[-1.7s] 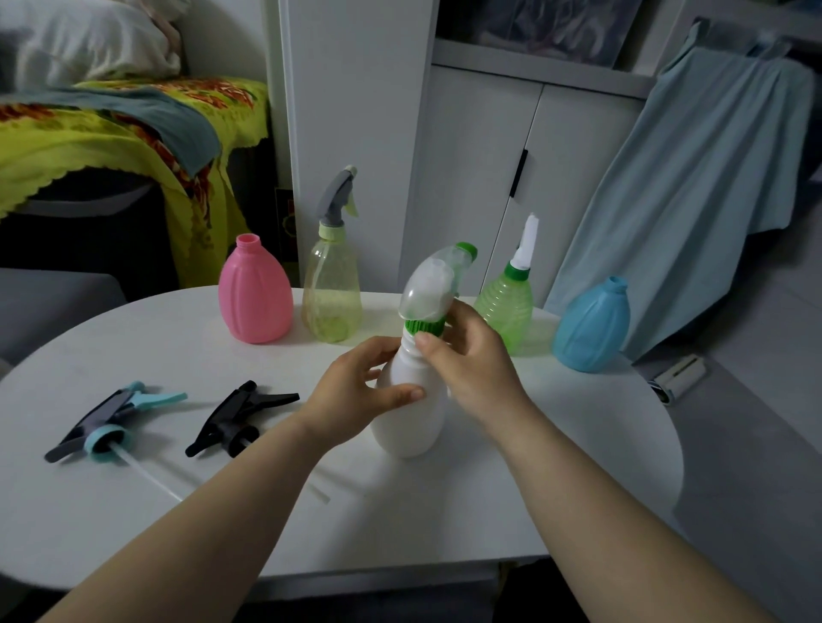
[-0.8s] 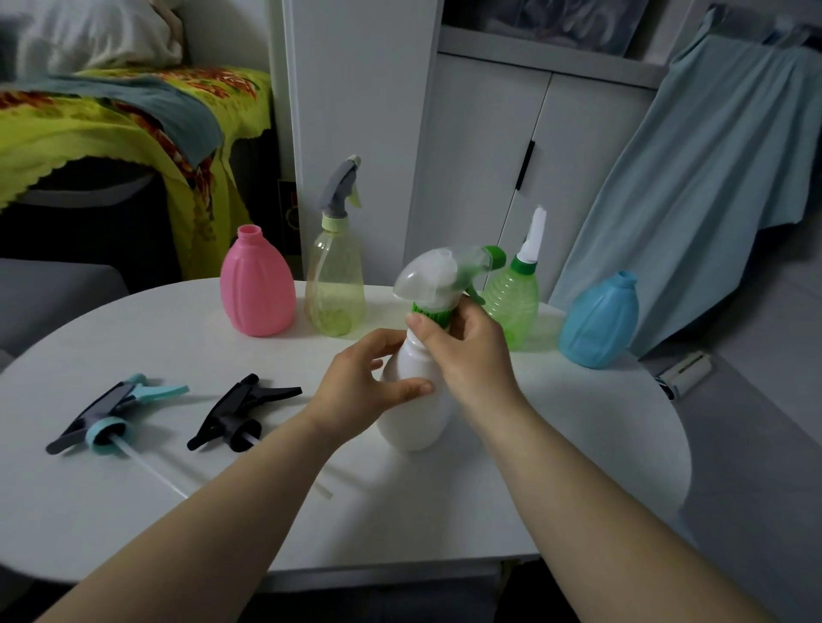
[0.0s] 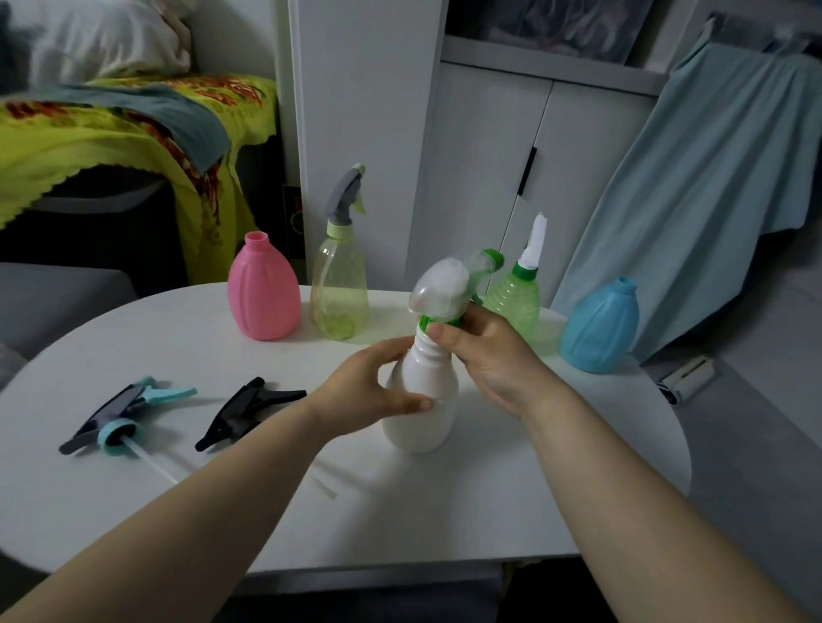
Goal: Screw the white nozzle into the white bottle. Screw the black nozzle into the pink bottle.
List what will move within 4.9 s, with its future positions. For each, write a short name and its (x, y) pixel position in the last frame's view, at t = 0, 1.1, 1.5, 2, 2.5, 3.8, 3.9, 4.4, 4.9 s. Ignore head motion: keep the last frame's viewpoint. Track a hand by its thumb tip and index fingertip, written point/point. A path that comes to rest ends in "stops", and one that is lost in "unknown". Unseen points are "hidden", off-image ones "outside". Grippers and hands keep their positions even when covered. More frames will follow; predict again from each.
white plastic bottle: (421, 396) (425, 295) (418, 293) (417, 295) (401, 278) stops
white spray nozzle with green collar: (448, 289) (463, 217) (440, 213) stops
black spray nozzle: (242, 412) (242, 412) (242, 412) (242, 412) (242, 412) (279, 357) (288, 336) (370, 259) (428, 268)
left hand: (432, 402)/(431, 338) (409, 425)/(400, 374) (411, 426)/(397, 377) (393, 403)/(390, 369) (205, 427)/(210, 419) (194, 442)/(215, 425) (203, 434)/(210, 426) (247, 279)/(189, 242) (269, 240)/(257, 230)
right hand: (418, 325)/(417, 305) (435, 247)/(451, 232) (420, 250)/(434, 238) (428, 261)/(455, 237) (343, 327)/(352, 312) (283, 390)/(281, 369) (288, 373)/(284, 355) (351, 299)/(354, 277) (400, 299)/(401, 281)

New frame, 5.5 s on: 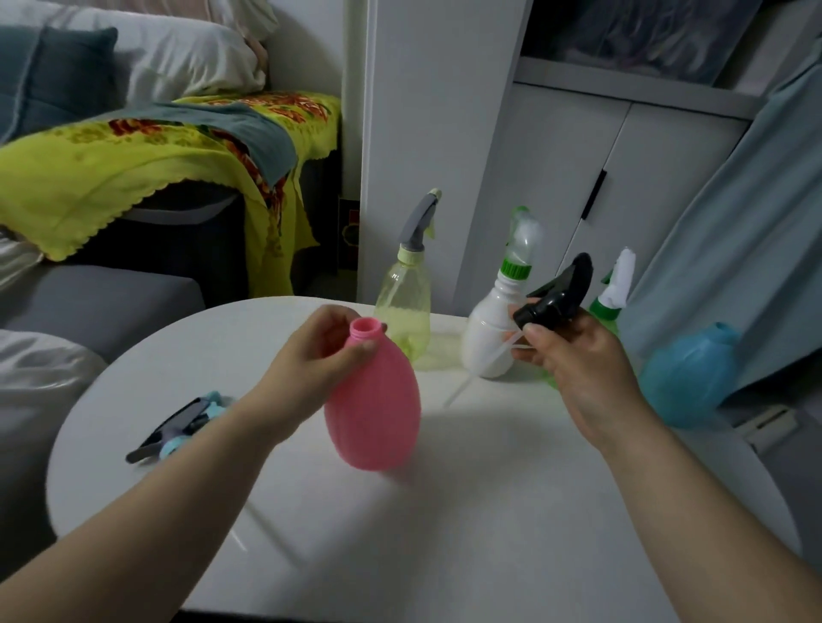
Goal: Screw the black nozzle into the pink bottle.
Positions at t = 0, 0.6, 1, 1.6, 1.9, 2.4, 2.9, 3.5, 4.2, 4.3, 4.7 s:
pink plastic bottle: (372, 399) (405, 441) (404, 438) (425, 433) stops
black spray nozzle: (560, 295) (633, 227) (491, 266) (431, 329) (461, 335) (450, 340) (446, 339) (454, 351) (449, 365) (432, 369) (430, 333)
left hand: (376, 333)/(374, 324) (408, 454)/(398, 377) (405, 450)/(395, 379) (431, 452)/(403, 367) (440, 446)/(418, 366) stops
right hand: (520, 322)/(524, 308) (580, 247)/(585, 238) (453, 305)/(457, 288) (418, 372)/(420, 340) (438, 373)/(439, 344) (411, 382)/(435, 351) (418, 378)/(430, 365) (458, 310)/(458, 287) (457, 362)/(407, 335) (433, 357)/(415, 338) (463, 305)/(408, 275)

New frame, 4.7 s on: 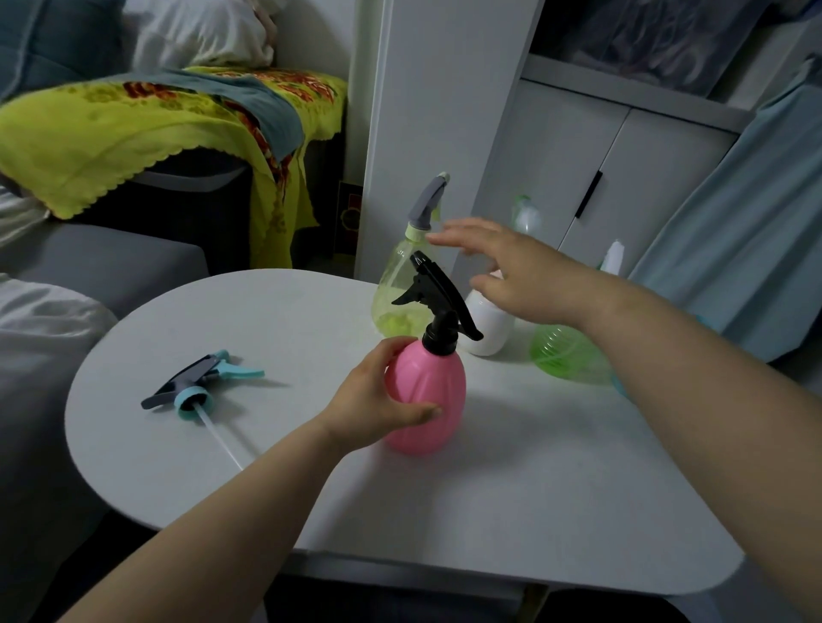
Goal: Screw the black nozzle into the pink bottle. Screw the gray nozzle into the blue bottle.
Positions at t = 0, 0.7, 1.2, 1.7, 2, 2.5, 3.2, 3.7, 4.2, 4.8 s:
pink plastic bottle: (425, 397) (425, 397) (423, 399) (423, 399) (420, 399) (404, 361) (340, 292) stops
black spray nozzle: (438, 301) (446, 308) (446, 303) (446, 302) (447, 303) (431, 268) (349, 213) stops
left hand: (438, 406)/(418, 338) (437, 407)/(419, 338) (435, 407)/(419, 338) (439, 408)/(417, 340) (442, 408)/(419, 339) (357, 404)/(359, 373) (356, 412)/(355, 375) (355, 412)/(354, 375) (289, 365)/(304, 355) (130, 393)/(130, 369)
right hand: (470, 277)/(421, 246) (443, 322)/(415, 277) (453, 336)/(431, 308) (422, 348)/(425, 324) (419, 341)/(426, 318) (404, 304)/(411, 284) (331, 234)/(341, 228) (330, 236)/(360, 225) (332, 317)/(332, 309) (155, 404)/(188, 382)

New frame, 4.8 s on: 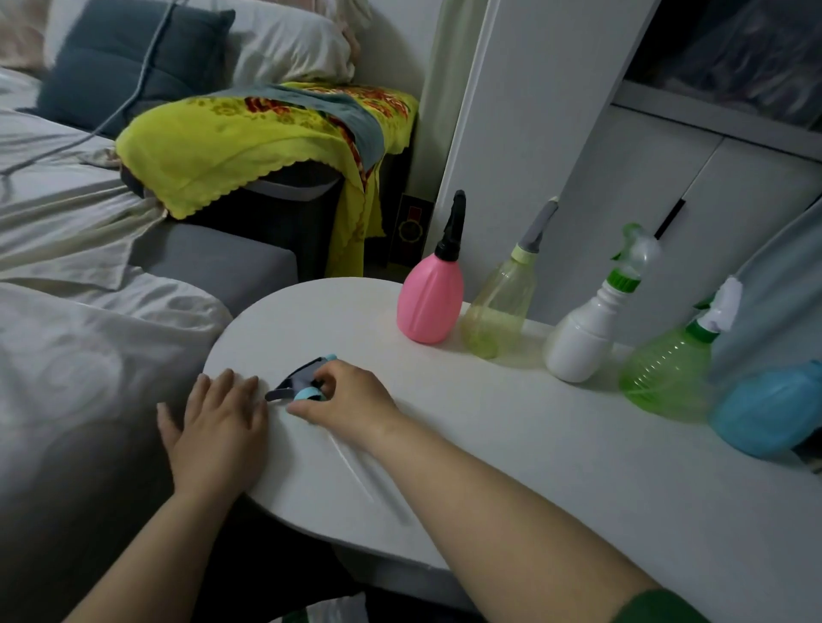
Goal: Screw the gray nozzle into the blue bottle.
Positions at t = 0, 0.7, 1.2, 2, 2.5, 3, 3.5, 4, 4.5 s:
blue plastic bottle: (768, 410) (768, 410) (768, 410) (768, 411) (787, 415) (664, 453) (660, 460) stops
gray spray nozzle with teal trigger: (303, 382) (470, 344) outside outside outside outside outside outside (758, 357)
left hand: (256, 390)/(251, 367) (308, 393)/(315, 373) (606, 405)/(610, 388) outside/(809, 354) outside (735, 415)/(733, 397) (710, 461)/(711, 400) (702, 463)/(691, 400) (704, 467)/(696, 407)
right hand: (286, 404)/(307, 385) (471, 378)/(470, 346) (802, 405)/outside outside outside outside outside outside (717, 391)/(750, 373)

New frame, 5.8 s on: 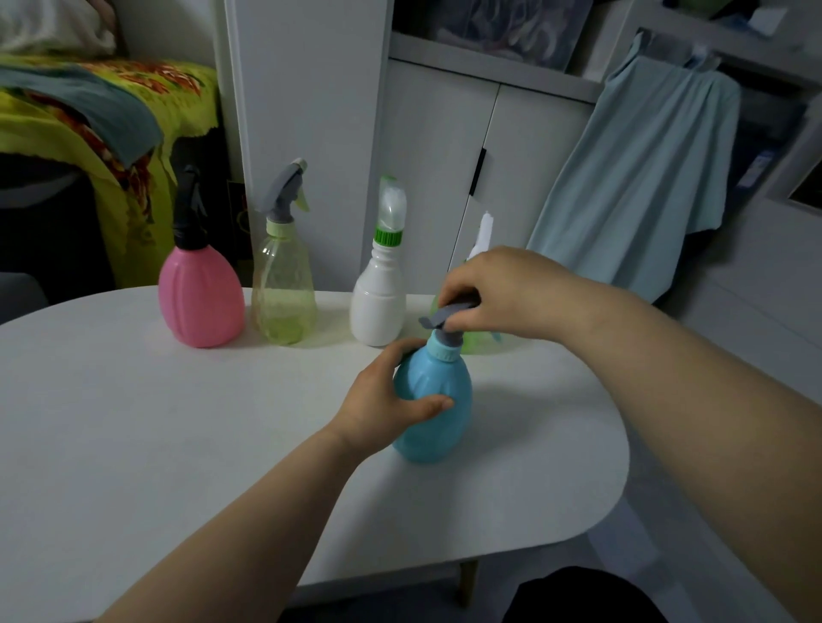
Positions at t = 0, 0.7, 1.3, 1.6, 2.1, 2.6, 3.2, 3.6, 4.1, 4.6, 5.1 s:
blue plastic bottle: (433, 402) (432, 401) (433, 401) (432, 401) (436, 402) (440, 402) (438, 398) (444, 397) (504, 364) (540, 326) (532, 324)
gray spray nozzle with teal trigger: (451, 319) (429, 327) (449, 322) (444, 320) (448, 320) (478, 315) (474, 312) (481, 312) (557, 289) (575, 262) (563, 256)
left hand: (454, 397)/(432, 341) (452, 396)/(431, 341) (454, 397)/(433, 344) (455, 395)/(434, 342) (457, 397)/(434, 341) (455, 404)/(437, 338) (455, 414)/(439, 345) (464, 407)/(435, 339) (426, 422)/(405, 369) (426, 422)/(412, 379) (426, 418)/(414, 377)
right hand: (435, 318)/(433, 309) (438, 323)/(429, 315) (452, 344)/(415, 314) (418, 342)/(463, 319) (420, 338)/(433, 305) (451, 357)/(450, 327) (438, 345)/(440, 329) (437, 344)/(453, 327) (517, 322)/(522, 311) (553, 284)/(553, 272) (533, 286)/(544, 272)

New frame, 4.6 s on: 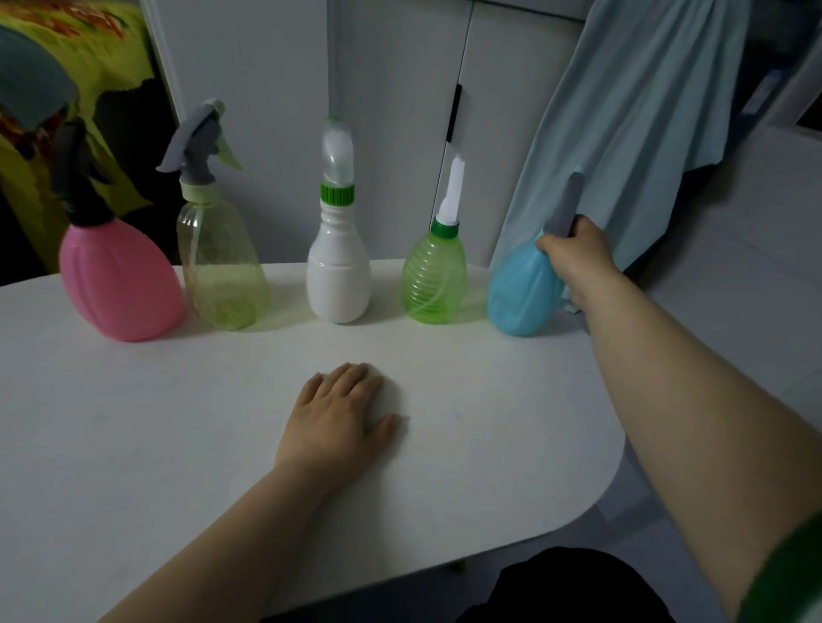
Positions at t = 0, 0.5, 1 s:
right hand: (539, 238)/(539, 224) (516, 241)/(529, 224) (473, 371)/(474, 349)

